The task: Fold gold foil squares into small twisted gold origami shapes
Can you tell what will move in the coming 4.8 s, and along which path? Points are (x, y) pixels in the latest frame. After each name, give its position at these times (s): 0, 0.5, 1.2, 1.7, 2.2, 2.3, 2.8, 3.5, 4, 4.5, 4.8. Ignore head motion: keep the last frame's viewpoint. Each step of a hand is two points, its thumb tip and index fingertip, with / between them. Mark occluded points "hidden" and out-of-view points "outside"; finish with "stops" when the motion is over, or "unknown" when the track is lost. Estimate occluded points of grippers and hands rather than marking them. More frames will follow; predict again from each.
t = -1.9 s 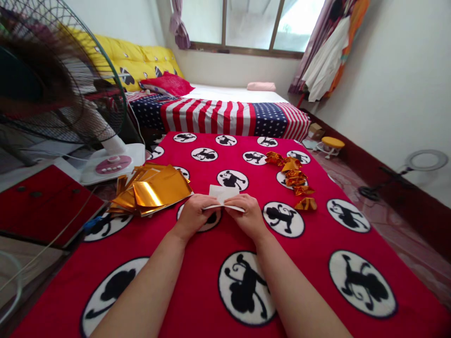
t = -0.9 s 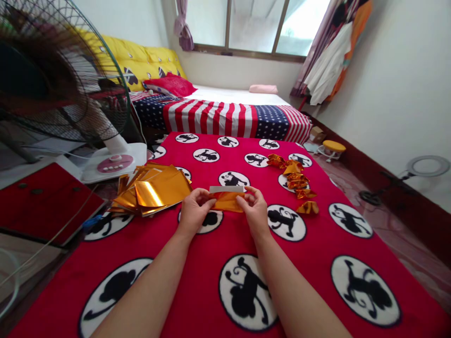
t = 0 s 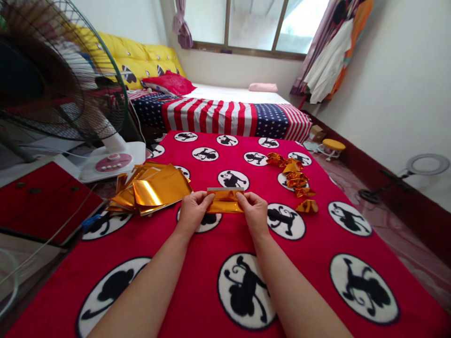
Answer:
gold foil square with white back: (225, 201) (224, 200) (224, 201) (222, 205) (221, 208) (222, 206) (223, 201) (223, 211) stops
left hand: (215, 195)/(214, 201) (212, 193)/(210, 204) (211, 193)/(211, 201) (212, 196)/(209, 205) (211, 199)/(207, 206) (211, 197)/(209, 204) (211, 194)/(208, 201) (213, 203)/(208, 210) (218, 208)/(216, 207) (219, 221)/(215, 207) (213, 222)/(216, 206)
right hand: (238, 194)/(239, 203) (237, 194)/(239, 205) (238, 194)/(237, 200) (236, 196)/(235, 203) (234, 200)/(235, 206) (235, 198)/(235, 205) (240, 194)/(239, 201) (236, 203)/(238, 206) (234, 206)/(230, 207) (224, 218)/(230, 206) (238, 221)/(230, 207)

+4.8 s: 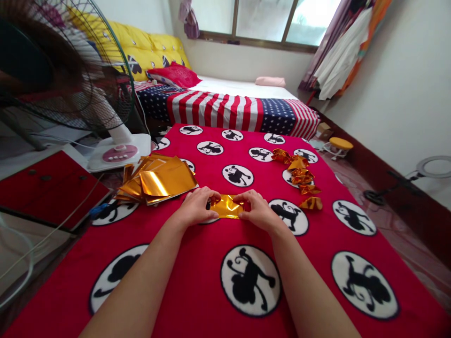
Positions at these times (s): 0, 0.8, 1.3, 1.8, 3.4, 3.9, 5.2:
left hand: (217, 215)/(220, 200) (224, 215)/(219, 200) (211, 214)/(220, 200) (220, 210)/(219, 200) (254, 219)/(251, 195) (223, 204)/(225, 189) (224, 195)/(223, 192)
right hand: (241, 214)/(234, 201) (230, 214)/(235, 201) (245, 216)/(234, 202) (248, 200)/(237, 193) (222, 222)/(223, 197) (220, 219)/(229, 196) (244, 195)/(243, 195)

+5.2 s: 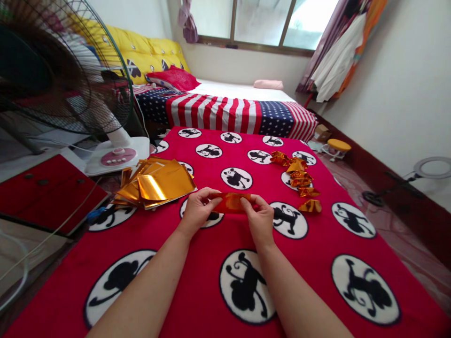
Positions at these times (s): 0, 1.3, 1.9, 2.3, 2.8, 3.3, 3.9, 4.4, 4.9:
gold foil square with white back: (230, 203) (236, 192) (246, 187) (233, 191) (234, 190) (235, 190) (233, 194) (226, 199) (225, 195)
left hand: (222, 198)/(222, 196) (234, 204)/(223, 212) (208, 186)/(207, 195) (217, 192)/(213, 184) (218, 192)/(213, 180) (221, 194)/(221, 192) (219, 202)/(226, 204) (216, 211)/(228, 202) (219, 207)/(221, 208)
right hand: (243, 198)/(242, 198) (238, 201)/(236, 212) (250, 197)/(247, 204) (239, 200)/(238, 209) (239, 199)/(238, 209) (238, 200)/(239, 197) (245, 206)/(242, 201) (248, 216)/(234, 207) (238, 207)/(233, 203)

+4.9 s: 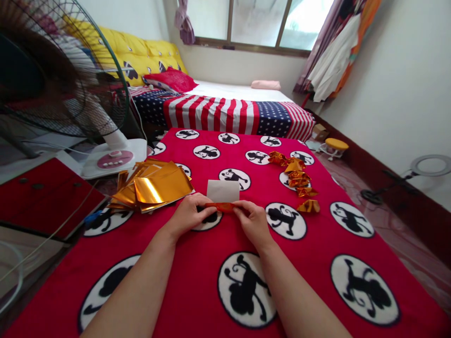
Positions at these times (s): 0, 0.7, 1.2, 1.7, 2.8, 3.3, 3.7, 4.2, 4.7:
left hand: (216, 209)/(218, 209) (214, 208)/(208, 209) (210, 204)/(207, 208) (209, 203)/(208, 208) (208, 202)/(207, 208) (208, 202)/(205, 206) (208, 203)/(212, 205) (222, 209)/(212, 205) (215, 209)/(212, 204)
right hand: (236, 208)/(231, 205) (236, 209)/(237, 209) (239, 208)/(239, 212) (241, 207)/(241, 212) (241, 207)/(241, 211) (241, 207)/(241, 212) (240, 207)/(238, 205) (229, 210)/(235, 208) (231, 212)/(235, 208)

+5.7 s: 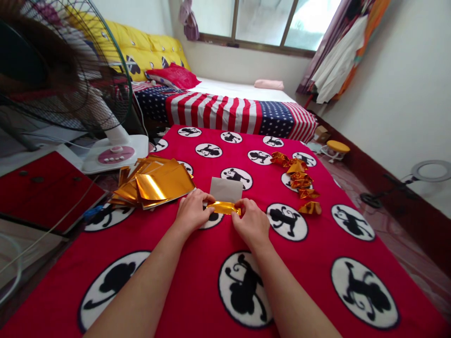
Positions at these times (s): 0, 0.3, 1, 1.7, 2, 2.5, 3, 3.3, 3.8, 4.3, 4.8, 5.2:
gold foil square with white back: (225, 197) (226, 197) (225, 197) (226, 198) (226, 198) (226, 197) (227, 193) (228, 194) (224, 206) (224, 210) (224, 207) (225, 207)
left hand: (214, 208)/(215, 203) (208, 205)/(214, 202) (215, 199)/(211, 202) (213, 207)/(213, 201) (206, 203)/(214, 202) (207, 202)/(213, 198) (211, 200)/(213, 185) (219, 198)/(218, 197) (219, 195)/(206, 183) (224, 203)/(224, 190) (223, 202)/(224, 195) (222, 200)/(222, 197)
right hand: (235, 211)/(237, 207) (244, 214)/(237, 207) (244, 205)/(242, 204) (236, 209)/(240, 205) (244, 215)/(242, 207) (237, 209)/(236, 206) (240, 201)/(239, 202) (242, 198)/(241, 197) (243, 197)/(245, 192) (238, 203)/(237, 195) (234, 204)/(234, 197) (237, 201)/(234, 198)

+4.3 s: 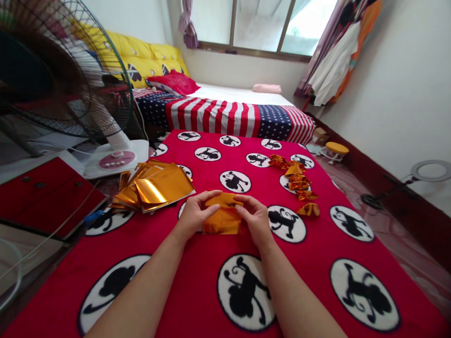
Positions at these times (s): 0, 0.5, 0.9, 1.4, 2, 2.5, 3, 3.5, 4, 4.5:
gold foil square with white back: (223, 213) (223, 210) (224, 210) (224, 208) (226, 206) stops
left hand: (222, 206)/(222, 193) (222, 204)/(222, 198) (221, 203)/(221, 200) (218, 203)/(218, 199) (219, 201)/(218, 203) (217, 200)/(217, 201) (217, 200)/(217, 202) (216, 198)/(216, 201) (215, 198)/(216, 201) (218, 201)/(218, 204)
right hand: (236, 206)/(235, 197) (232, 207)/(233, 200) (235, 204)/(232, 201) (237, 203)/(235, 200) (237, 203)/(240, 205) (238, 202)/(240, 202) (240, 201)/(245, 194) (239, 203)/(242, 195) (239, 202)/(237, 201) (241, 201)/(247, 201)

